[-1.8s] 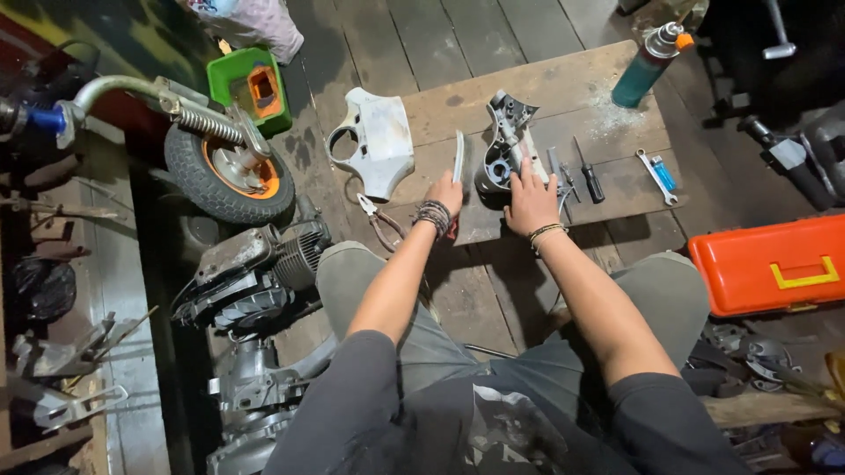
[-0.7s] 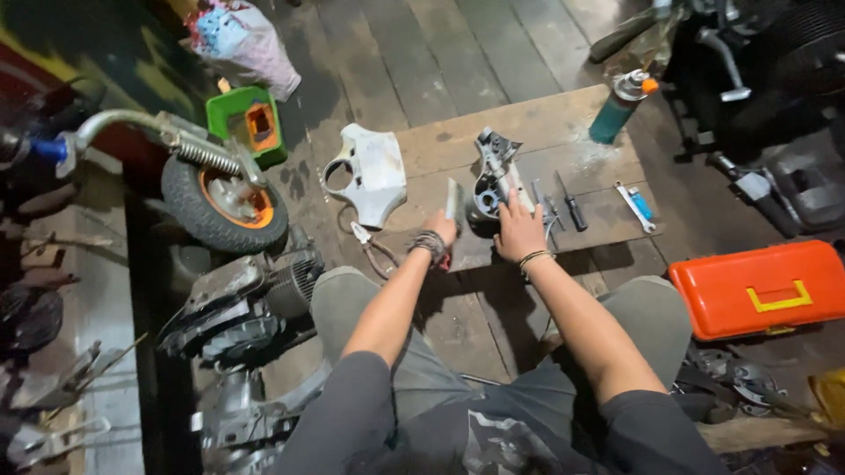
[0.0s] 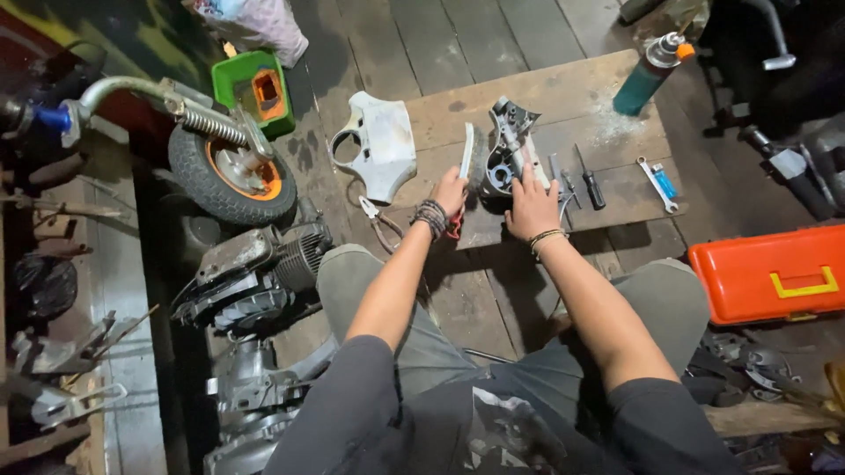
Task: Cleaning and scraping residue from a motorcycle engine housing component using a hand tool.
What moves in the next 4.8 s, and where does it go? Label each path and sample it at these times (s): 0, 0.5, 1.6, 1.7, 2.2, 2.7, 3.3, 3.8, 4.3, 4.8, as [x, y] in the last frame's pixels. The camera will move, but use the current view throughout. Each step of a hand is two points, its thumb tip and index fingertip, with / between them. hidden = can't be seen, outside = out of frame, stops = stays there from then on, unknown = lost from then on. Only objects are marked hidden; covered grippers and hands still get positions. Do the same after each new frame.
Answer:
wire brush with red handle: [463, 177] [462, 177] [458, 180] [464, 192] [467, 194] [466, 193] [468, 190] stops
left hand: [464, 178]/[466, 182] [465, 180]/[466, 185] [461, 181]/[459, 183] [466, 192]/[462, 192] [468, 195]/[465, 196] [470, 192]/[466, 189] stops

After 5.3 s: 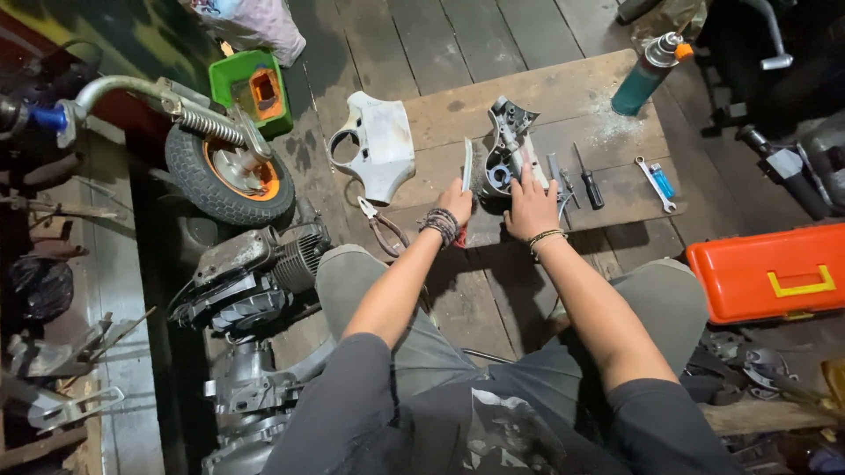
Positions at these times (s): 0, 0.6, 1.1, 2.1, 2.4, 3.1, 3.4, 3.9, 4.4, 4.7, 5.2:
wire brush with red handle: [466, 189] [465, 181] [466, 193] [463, 195] [451, 175] [463, 196] [454, 178] [457, 183] [459, 189] [468, 179] [467, 184]
left hand: [469, 191]/[466, 193] [469, 185]/[469, 189] [469, 194]/[465, 192] [467, 196]/[463, 197] [458, 179]/[459, 180] [467, 196]/[464, 196] [459, 181]/[457, 183] [463, 186]/[457, 179] [466, 189]/[462, 187] stops

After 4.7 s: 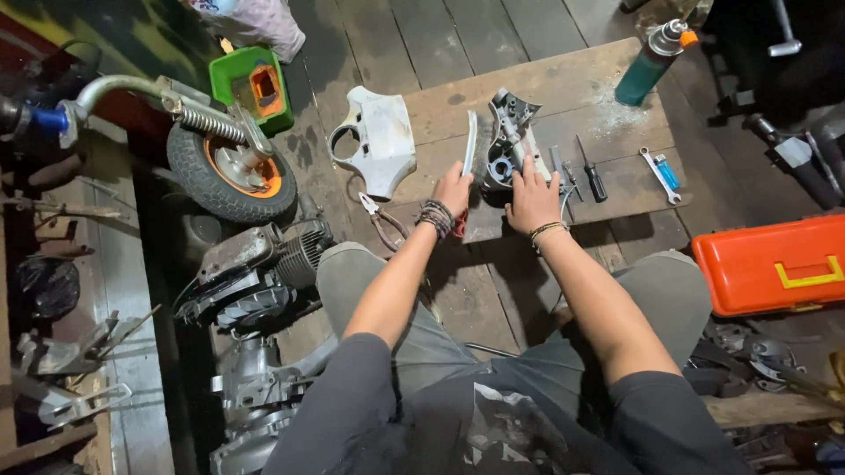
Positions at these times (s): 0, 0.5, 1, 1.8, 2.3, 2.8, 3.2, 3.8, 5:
wire brush with red handle: [467, 170] [466, 175] [468, 172] [466, 189] [468, 184] [462, 195] [458, 178] [463, 193] [467, 183]
left hand: [471, 175]/[470, 172] [472, 179]/[467, 174] [470, 175]/[468, 172] [470, 190]/[465, 185] [469, 186]/[466, 185] [465, 193]/[462, 193] [460, 180]/[458, 179] [465, 191]/[462, 190] [471, 185]/[469, 181]

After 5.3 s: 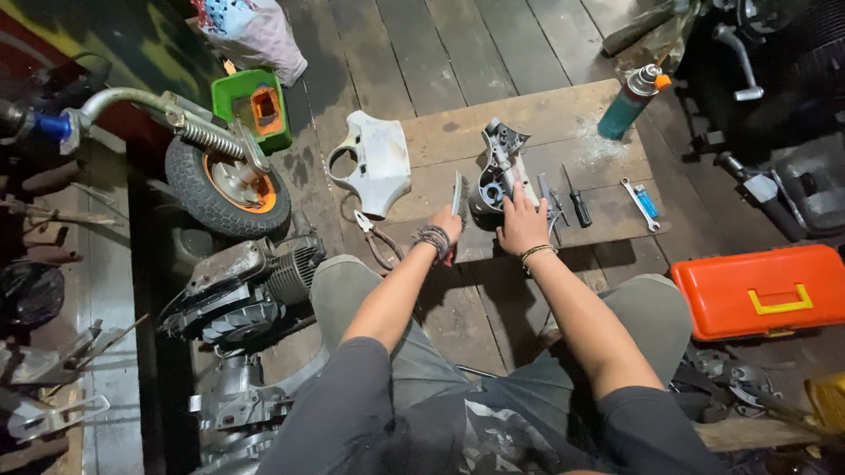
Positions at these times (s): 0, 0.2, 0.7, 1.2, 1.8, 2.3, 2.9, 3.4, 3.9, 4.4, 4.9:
wire brush with red handle: [454, 215] [456, 203] [457, 196] [459, 199] [457, 200] [462, 197] [457, 209] [455, 201] [457, 204] stops
left hand: [456, 214]/[454, 215] [460, 204]/[457, 200] [462, 199]/[461, 205] [462, 203]/[461, 207] [461, 202]/[457, 199] [467, 201]/[464, 199] [460, 210]/[455, 204] [459, 202]/[459, 200] [461, 205]/[459, 206] stops

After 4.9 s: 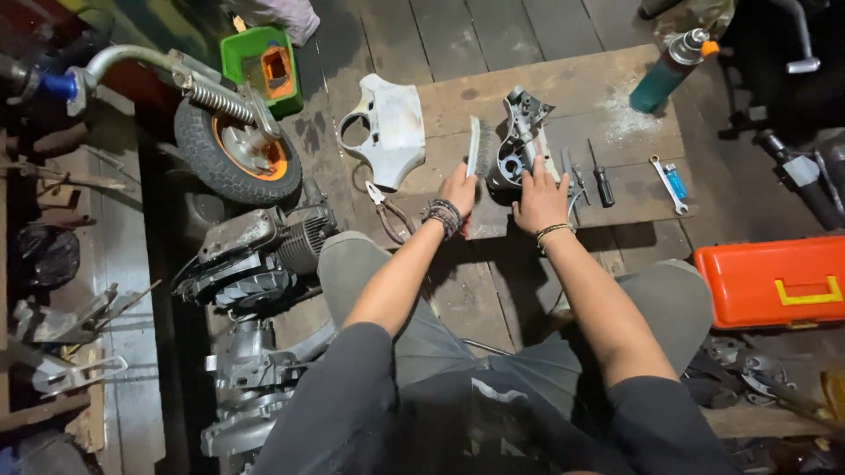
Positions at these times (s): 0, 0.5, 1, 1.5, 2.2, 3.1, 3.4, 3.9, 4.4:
wire brush with red handle: [470, 173] [471, 178] [474, 165] [487, 141] [562, 114] [653, 115] [643, 121] [672, 108] [663, 120]
grey cast metal housing: [531, 153] [531, 153] [531, 153] [535, 157] [542, 170] [550, 164] [553, 163] [538, 160] [518, 159]
left hand: [475, 175]/[472, 173] [473, 181]/[470, 180] [479, 169]/[474, 167] [500, 155]/[491, 145] [540, 138]/[532, 129] [522, 166]/[519, 168] [526, 166]/[523, 168] [539, 153]/[534, 151] [522, 129]/[513, 137]
right hand: [515, 206]/[525, 171] [516, 206]/[526, 171] [515, 203]/[527, 172] [514, 193]/[526, 169] [580, 154]/[572, 132] [651, 144]/[662, 130] [645, 145]/[654, 133] [671, 132]/[681, 121] [662, 141]/[672, 128]

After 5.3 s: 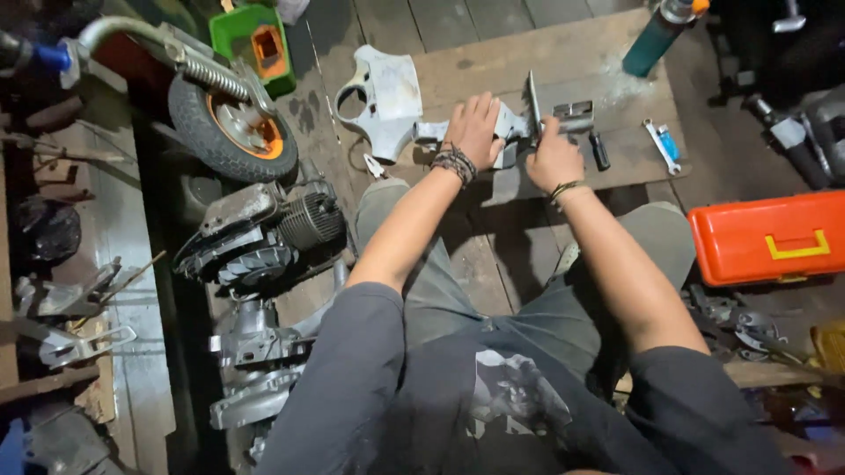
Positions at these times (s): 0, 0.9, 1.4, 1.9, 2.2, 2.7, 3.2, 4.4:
wire brush with red handle: [539, 124] [537, 135] [543, 119] [545, 131] [543, 147] [544, 155] [543, 130] [540, 125]
left hand: [502, 141]/[497, 99] [503, 156]/[496, 87] [506, 167]/[498, 103] [505, 173]/[499, 104] [509, 163]/[501, 97] stops
right hand: [534, 154]/[545, 125] [533, 173]/[540, 135] [535, 154]/[544, 112] [540, 165]/[548, 128] [540, 181]/[544, 145] [542, 189]/[546, 155] [540, 165]/[546, 128] [537, 161]/[542, 123]

